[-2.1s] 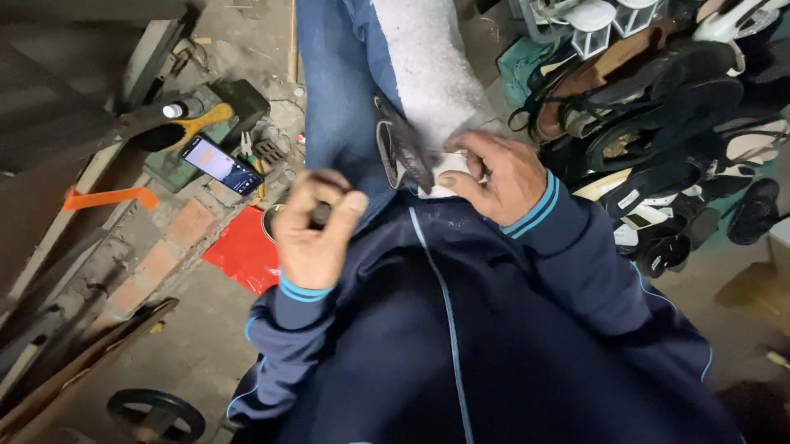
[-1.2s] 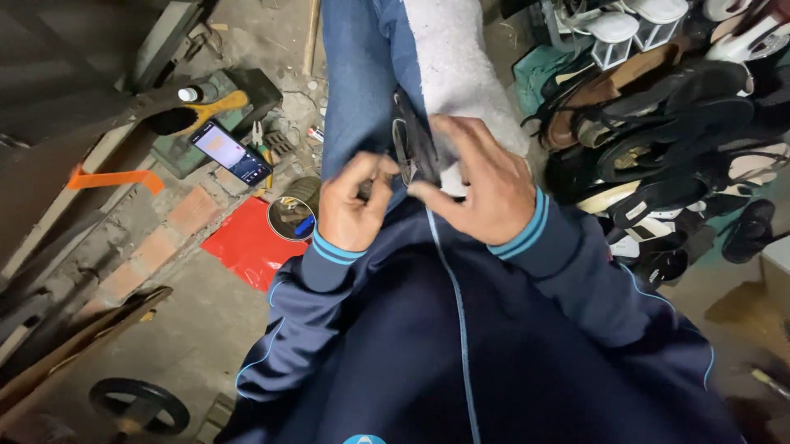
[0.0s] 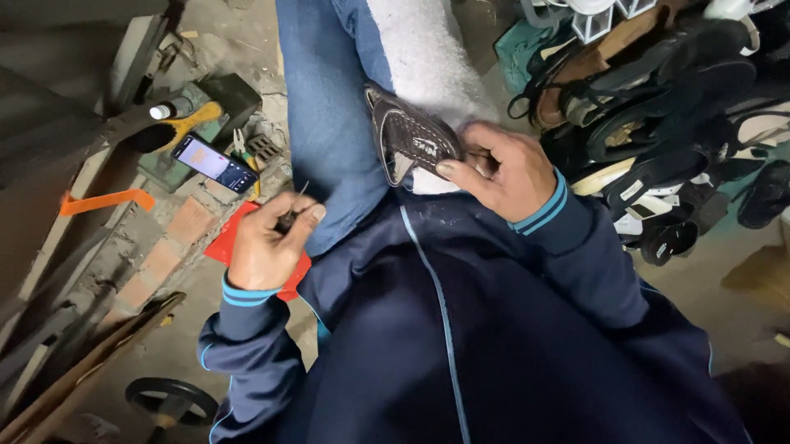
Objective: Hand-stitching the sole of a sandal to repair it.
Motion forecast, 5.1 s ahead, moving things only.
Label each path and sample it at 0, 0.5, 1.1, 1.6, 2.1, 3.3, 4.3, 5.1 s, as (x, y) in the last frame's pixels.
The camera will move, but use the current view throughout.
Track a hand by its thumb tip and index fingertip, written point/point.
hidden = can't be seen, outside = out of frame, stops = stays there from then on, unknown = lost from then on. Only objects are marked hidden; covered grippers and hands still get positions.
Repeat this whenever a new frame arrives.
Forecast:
dark brown Nike sandal: (411, 136) (410, 126) (413, 126) (412, 129) (410, 128) (466, 240) (500, 225) (477, 205)
stitching awl: (291, 212) (376, 167) (379, 191) (398, 190) (404, 190) (304, 281) (523, 281) (501, 251)
left hand: (319, 210)/(319, 213) (398, 163)/(386, 136) (400, 178)/(407, 185) (413, 191)/(425, 168) (418, 187)/(429, 159) (336, 267)/(331, 235) (511, 308)/(529, 271) (483, 274)/(511, 243)
right hand: (443, 160)/(465, 161) (444, 159)/(466, 159) (446, 159)/(468, 155) (581, 76)/(583, 93) (450, 175)/(456, 106) (595, 247)/(543, 278) (576, 250)/(555, 281) (525, 239)/(532, 257)

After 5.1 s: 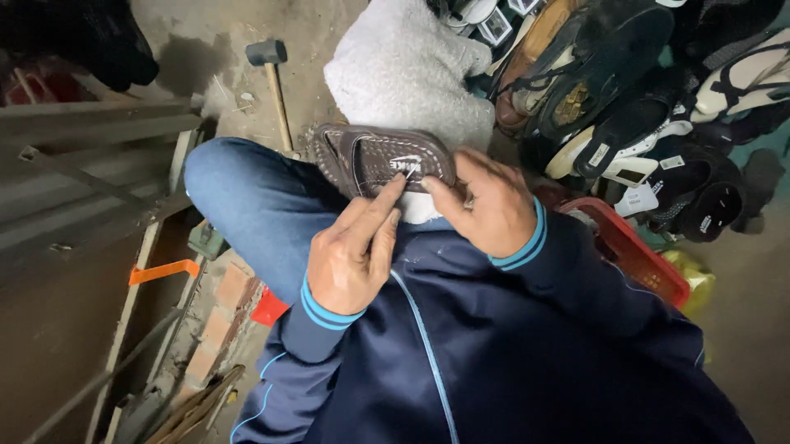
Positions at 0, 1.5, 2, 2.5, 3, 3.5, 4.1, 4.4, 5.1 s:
dark brown Nike sandal: (383, 160) (360, 149) (355, 181) (355, 181) (355, 181) (355, 181) (339, 175) (336, 171) (338, 167)
stitching awl: (400, 189) hidden (308, 194) hidden hidden hidden hidden (343, 174) (348, 170)
dark sewing thread: hidden hidden (412, 122) (443, 94) (412, 121) (385, 144) (374, 138) (355, 154) (363, 161)
left hand: (392, 213)/(405, 179) (339, 165)/(356, 148) (305, 168)/(300, 148) (346, 124)/(361, 119) (376, 130)/(383, 127) (319, 152)/(319, 135) (322, 196)/(335, 189) (318, 194)/(330, 181) (329, 185)/(338, 189)
right hand: (427, 176)/(449, 194) (368, 170)/(383, 148) (470, 57)/(449, 42) (520, 55)/(510, 48) (397, 171)/(384, 93) (463, 97)/(452, 109) (396, 93)/(394, 94) (368, 147)/(351, 142) (375, 161)/(352, 146)

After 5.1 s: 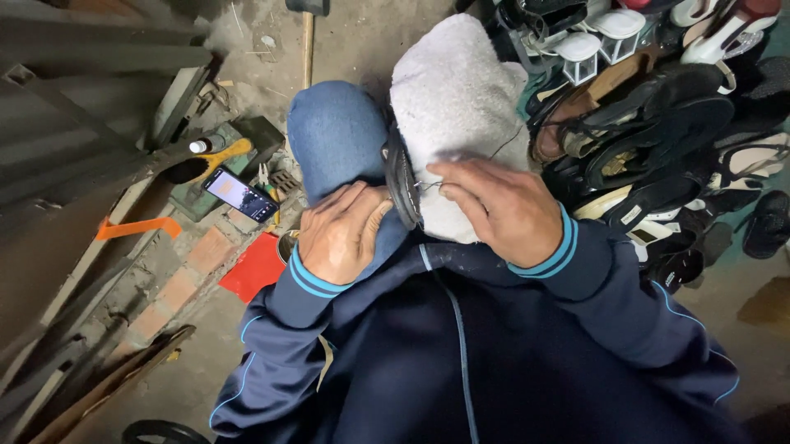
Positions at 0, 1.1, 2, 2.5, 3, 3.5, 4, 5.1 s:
dark brown Nike sandal: (402, 180) (394, 177) (392, 175) (408, 162) (423, 160) (435, 150) (420, 169) (391, 176)
stitching awl: (412, 186) hidden (373, 203) (371, 248) (387, 207) (408, 185) (329, 221) (327, 212)
dark sewing thread: (434, 184) (368, 208) hidden hidden hidden hidden hidden hidden
left hand: (391, 198)/(393, 202) (334, 217)/(344, 245) (376, 205)/(373, 176) (390, 222)/(364, 262) (402, 200)/(375, 224) (435, 166)/(430, 159) (368, 225)/(369, 224) (359, 195)/(356, 216)
right hand: (447, 186)/(428, 165) (476, 201)/(450, 196) (406, 200)/(383, 141) (415, 173)/(435, 163) (477, 150)/(499, 197) (481, 143)/(514, 179) (438, 184)/(468, 184) (421, 168)/(431, 174)

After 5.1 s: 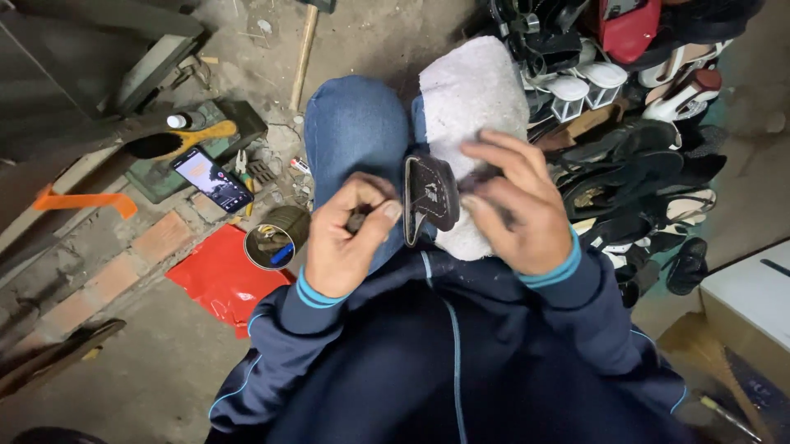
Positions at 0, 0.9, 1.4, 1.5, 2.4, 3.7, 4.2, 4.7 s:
dark brown Nike sandal: (430, 195) (459, 165) (475, 174) (478, 172) (482, 167) (438, 180) (435, 175) (421, 181)
stitching awl: (358, 220) (441, 199) (417, 171) (431, 198) (487, 172) hidden hidden (428, 160)
left hand: (395, 208)/(387, 228) (462, 186)/(471, 181) (423, 202)/(429, 159) (438, 217)/(449, 174) (469, 204)/(488, 176) (421, 185)/(452, 161) (424, 185)/(448, 163) (396, 170)/(403, 159)
right hand: (465, 192)/(466, 199) (488, 189)/(502, 213) (550, 143)/(530, 192) (551, 142)/(528, 191) (546, 154)/(525, 190) (441, 179)/(471, 195) (436, 172)/(466, 185) (542, 152)/(517, 136)

